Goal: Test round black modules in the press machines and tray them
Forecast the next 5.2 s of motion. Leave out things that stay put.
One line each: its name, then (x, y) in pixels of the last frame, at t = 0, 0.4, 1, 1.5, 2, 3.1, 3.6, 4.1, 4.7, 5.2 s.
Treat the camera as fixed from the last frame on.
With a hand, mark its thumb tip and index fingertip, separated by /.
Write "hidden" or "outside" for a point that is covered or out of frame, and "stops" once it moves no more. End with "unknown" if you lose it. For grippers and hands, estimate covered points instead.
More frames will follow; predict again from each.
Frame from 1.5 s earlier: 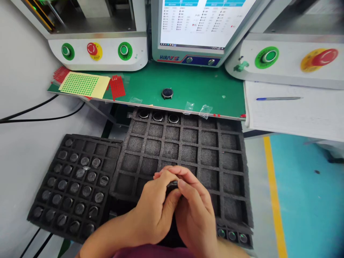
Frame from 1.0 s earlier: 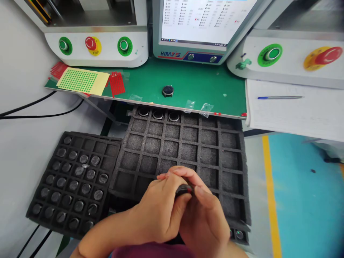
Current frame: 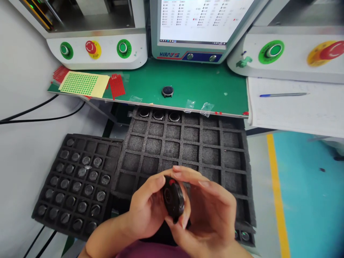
round black module: (173, 198) (177, 202) (163, 112) (156, 122) (157, 121) (158, 123) (163, 118) (169, 118) (169, 120) (169, 121)
left hand: (165, 174)/(182, 198) (173, 176)/(186, 201) (165, 111)/(161, 118) (160, 115)/(155, 122) (160, 115)/(159, 123) (160, 115)/(160, 123) (161, 108)/(163, 117) (174, 85)/(168, 79) (168, 87)/(167, 82) (169, 88)/(167, 83)
right hand: (169, 216)/(201, 187) (167, 219)/(203, 185) (155, 128)/(168, 111) (154, 131)/(159, 114) (155, 130)/(160, 116) (155, 130)/(161, 115) (158, 124)/(165, 110) (159, 120)/(168, 108) stops

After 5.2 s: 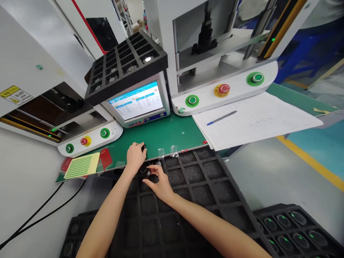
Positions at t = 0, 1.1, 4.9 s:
round black module: (153, 177) (158, 134) (157, 135)
round black module: (143, 148) (144, 138) (141, 140)
left hand: (145, 148)/(144, 144) (146, 138)/(143, 136) (144, 138)/(142, 137)
right hand: (143, 180)/(147, 169) (153, 133)/(153, 128) (155, 129)/(156, 125)

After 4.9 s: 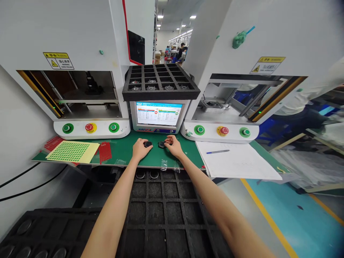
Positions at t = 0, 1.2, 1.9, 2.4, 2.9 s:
round black module: hidden hidden (94, 95) (123, 147) (121, 147)

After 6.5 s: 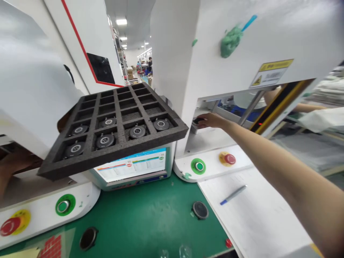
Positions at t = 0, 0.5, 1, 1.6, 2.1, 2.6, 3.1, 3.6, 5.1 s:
round black module: (88, 238) (88, 238) (77, 236) hidden hidden hidden hidden hidden (103, 105)
right hand: (196, 111)/(195, 112) (152, 177)/(155, 174) (129, 191)/(132, 186) unknown

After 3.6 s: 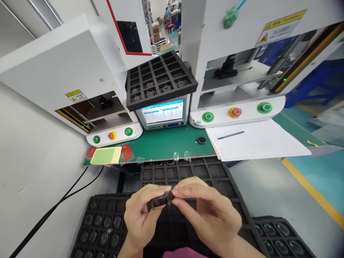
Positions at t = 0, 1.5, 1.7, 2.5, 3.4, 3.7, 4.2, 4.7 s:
round black module: (162, 200) (148, 73) (154, 75) (163, 79) stops
round black module: (202, 140) (202, 140) (202, 140) (203, 134) (171, 192) (174, 197) stops
left hand: (164, 200)/(165, 193) (155, 65)/(152, 66) (159, 68)/(156, 68) (214, 130)/(212, 129) (177, 191)/(183, 186) (176, 197)/(182, 191) (179, 199)/(184, 191) (176, 197)/(181, 190)
right hand: (175, 196)/(179, 197) (179, 174)/(174, 174) unknown

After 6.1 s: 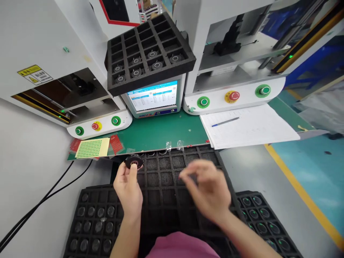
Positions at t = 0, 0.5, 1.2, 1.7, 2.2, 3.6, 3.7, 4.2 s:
round black module: (134, 163) (142, 175) (149, 180) (158, 180) (162, 186) (178, 152) (178, 152) (176, 155)
clear protective film: (180, 145) (180, 145) (180, 144) (176, 180) (172, 181) hidden hidden hidden
left hand: (137, 165)/(136, 164) (146, 172)/(147, 171) (153, 177)/(153, 178) (161, 176)/(161, 175) (166, 186)/(168, 174) (178, 154)/(181, 152) (178, 156)/(181, 152) (175, 159)/(175, 153)
right hand: (185, 173)/(195, 177) (177, 136)/(179, 133) (176, 132)/(177, 129) (182, 173)/(190, 154) (170, 182)/(178, 167) (178, 184)/(179, 182) (179, 185)/(180, 182) (177, 186)/(177, 185)

